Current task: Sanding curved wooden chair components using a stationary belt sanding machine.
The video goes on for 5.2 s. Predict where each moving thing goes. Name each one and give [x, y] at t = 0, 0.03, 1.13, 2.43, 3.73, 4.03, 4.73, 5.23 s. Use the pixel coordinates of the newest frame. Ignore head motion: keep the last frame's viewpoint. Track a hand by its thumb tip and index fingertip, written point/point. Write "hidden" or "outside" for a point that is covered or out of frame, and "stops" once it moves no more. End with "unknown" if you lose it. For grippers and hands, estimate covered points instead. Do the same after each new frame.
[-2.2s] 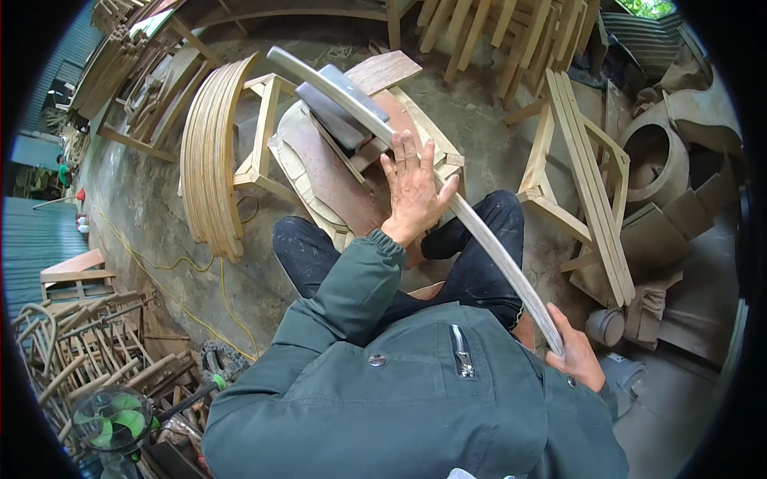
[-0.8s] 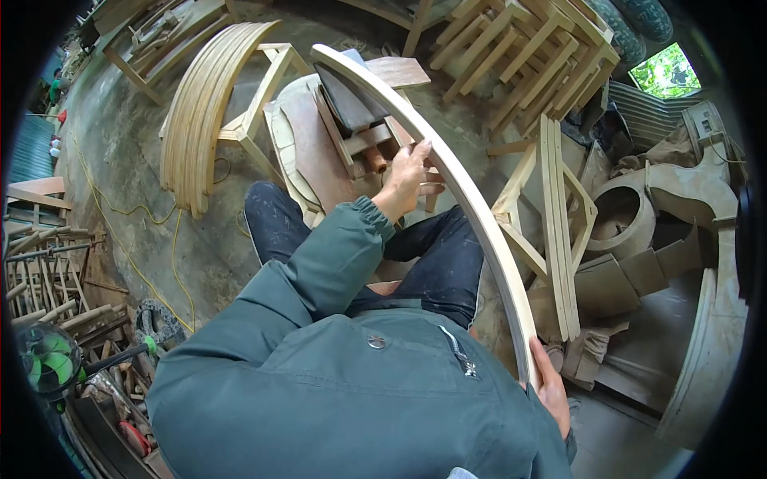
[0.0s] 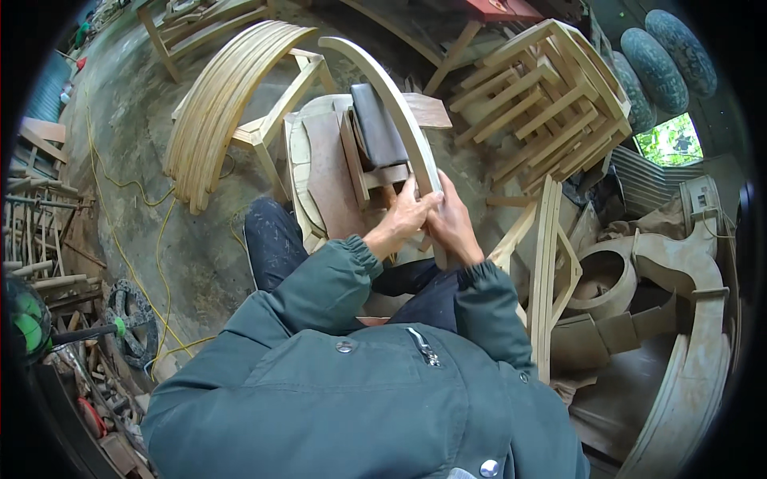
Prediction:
curved wooden chair rail: [400, 111] [399, 108] [441, 175] [487, 230] [503, 262] [476, 197] [497, 176] [523, 230]
left hand: [441, 194]/[431, 176] [438, 191]/[428, 174] [448, 195]/[457, 197] [481, 220]/[485, 218] [474, 240]/[483, 227] [466, 195]/[475, 187] [497, 195]/[506, 184] [524, 245]/[529, 232]
right hand: [423, 205]/[440, 169] [422, 200]/[438, 165] [531, 308]/[529, 276] [638, 359]/[641, 330] [651, 384]/[660, 357] [528, 335]/[541, 314] [544, 366]/[556, 342] [613, 394]/[623, 374]

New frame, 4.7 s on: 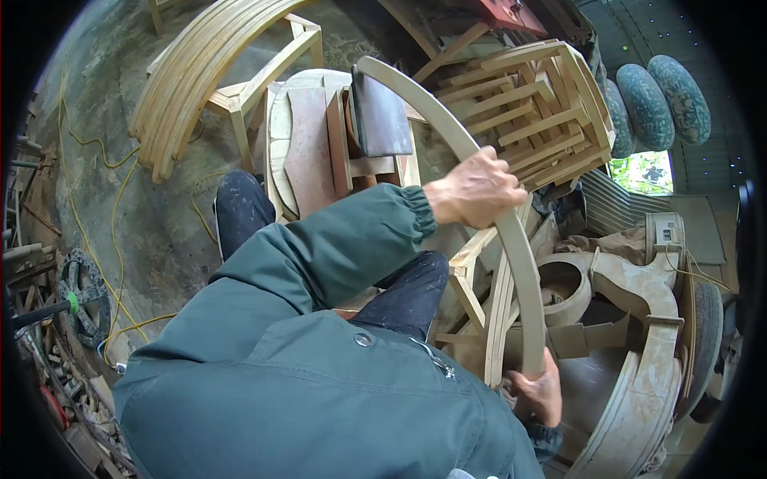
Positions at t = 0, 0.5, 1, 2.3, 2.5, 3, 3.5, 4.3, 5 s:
curved wooden chair rail: [494, 192] [506, 245] [492, 253] [512, 165] [517, 156] [457, 157] [423, 181] [443, 174] [408, 197]
left hand: [491, 210]/[503, 203] [505, 261]/[513, 249] [469, 259]/[470, 240] [523, 207]/[514, 176] [521, 205]/[515, 190] [483, 201]/[470, 196] [417, 112]/[424, 125] [459, 229]/[455, 217] [388, 147]/[412, 158]
right hand: [511, 375]/[523, 354] [571, 404]/[581, 388] [569, 389]/[578, 378] [548, 322]/[574, 306] [437, 300]/[486, 255] [437, 297]/[452, 269] [442, 340]/[452, 320] [444, 311]/[464, 290] [437, 352]/[451, 323]

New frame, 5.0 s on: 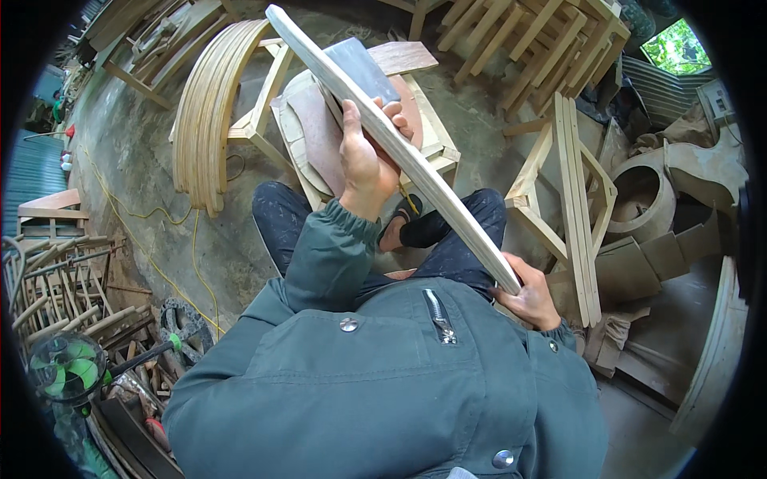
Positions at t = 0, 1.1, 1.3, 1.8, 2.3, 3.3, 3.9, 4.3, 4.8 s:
curved wooden chair rail: [389, 138] [404, 110] [411, 108] [424, 89] [398, 88] [346, 52] [370, 74] [323, 36] [414, 134]
left hand: [342, 104]/[379, 103] [407, 108]/[386, 80] [439, 127]/[388, 83] [463, 150]/[451, 119] [426, 149]/[431, 137] [354, 185]/[354, 173] [364, 186]/[365, 177] [351, 181]/[351, 173] [383, 92]/[373, 69]
right hand: [493, 291]/[498, 254] [506, 283]/[476, 279] [509, 285]/[477, 277] [499, 265]/[505, 228] [482, 211]/[480, 174] [428, 110]/[418, 85] [488, 179]/[469, 137] [391, 67]/[378, 44] [523, 281]/[518, 246]

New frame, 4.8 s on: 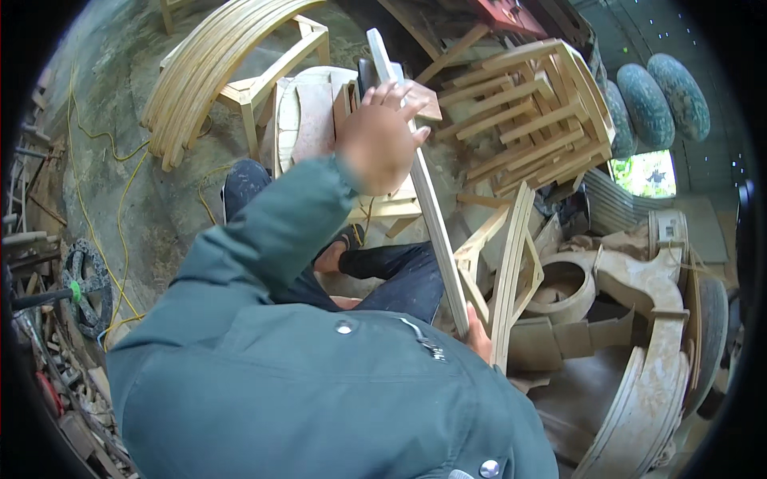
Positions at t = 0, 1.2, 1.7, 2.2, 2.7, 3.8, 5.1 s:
curved wooden chair rail: [422, 180] [383, 54] [414, 102] [468, 196] [415, 107] [467, 199] [386, 59]
left hand: [420, 132]/[421, 107] [409, 134]/[405, 113] [402, 157]/[408, 136] [440, 235]/[475, 208] [414, 135]/[438, 118] [452, 193]/[468, 193] [378, 148]/[393, 118]
right hand: [462, 333]/[470, 302] [404, 121]/[421, 89] [437, 191]/[448, 166] [491, 389]/[508, 357] [426, 227]/[443, 201] [491, 406]/[516, 376] [403, 102]/[408, 89]

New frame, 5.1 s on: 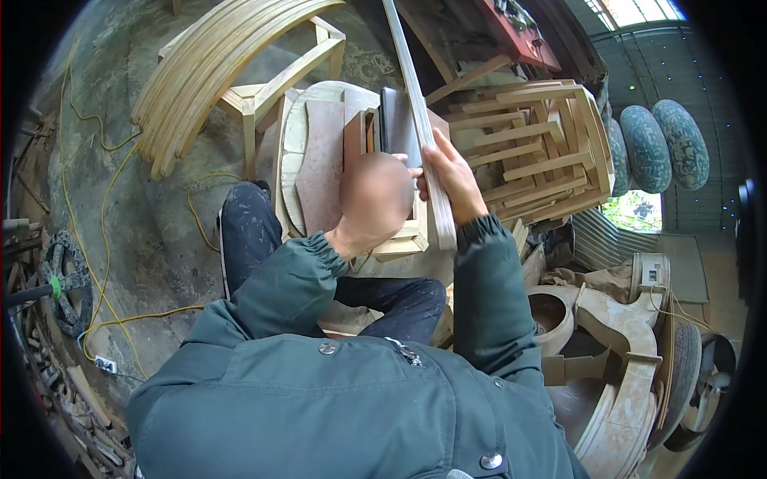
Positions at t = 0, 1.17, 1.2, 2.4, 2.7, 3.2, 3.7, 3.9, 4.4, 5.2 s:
curved wooden chair rail: [415, 98] [440, 249] [440, 243] [418, 280] [402, 285] [388, 284] [392, 265] [392, 259] [394, 279] [382, 218]
left hand: [395, 201]/[416, 172] [435, 292]/[455, 287] [436, 284]/[457, 279] [415, 228]/[423, 238] [412, 257]/[399, 219] [391, 149]/[388, 115] [387, 117]/[390, 86] [385, 96]/[388, 68] [388, 144]/[394, 109] [385, 66]/[387, 43]
right hand: [428, 153]/[431, 134] [491, 416]/[509, 386] [490, 407]/[506, 377] [470, 437]/[475, 410] [432, 424]/[442, 410] [429, 410]/[440, 394] [430, 395]/[440, 379] [430, 386]/[442, 369] [430, 409]/[443, 396] [423, 378]/[437, 354]

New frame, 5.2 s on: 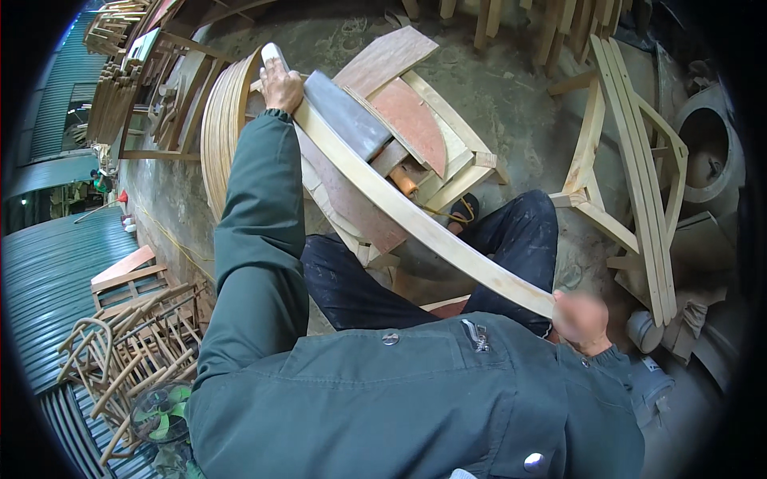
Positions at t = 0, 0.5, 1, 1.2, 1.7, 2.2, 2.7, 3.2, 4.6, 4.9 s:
curved wooden chair rail: [381, 192] [370, 151] [341, 119] [325, 116] [306, 100] [289, 69] [280, 64] [306, 96] [329, 109] [376, 129]
left hand: [290, 70]/[273, 56] [311, 70]/[289, 55] [308, 69]/[284, 54] [302, 68]/[279, 52] [289, 55]/[263, 47] [289, 40]/[272, 40] [284, 42]/[258, 47] [325, 79]/[283, 65] [357, 101]/[319, 81] [388, 107]/[345, 83]
right hand: [557, 321]/[556, 291] [520, 276]/[521, 240] [464, 226]/[462, 184] [457, 227]/[443, 192] [415, 198]/[392, 174] [352, 138]/[327, 121] [323, 110]/[303, 95] [400, 177]/[373, 154] [421, 214]/[421, 175] [502, 286]/[514, 248]

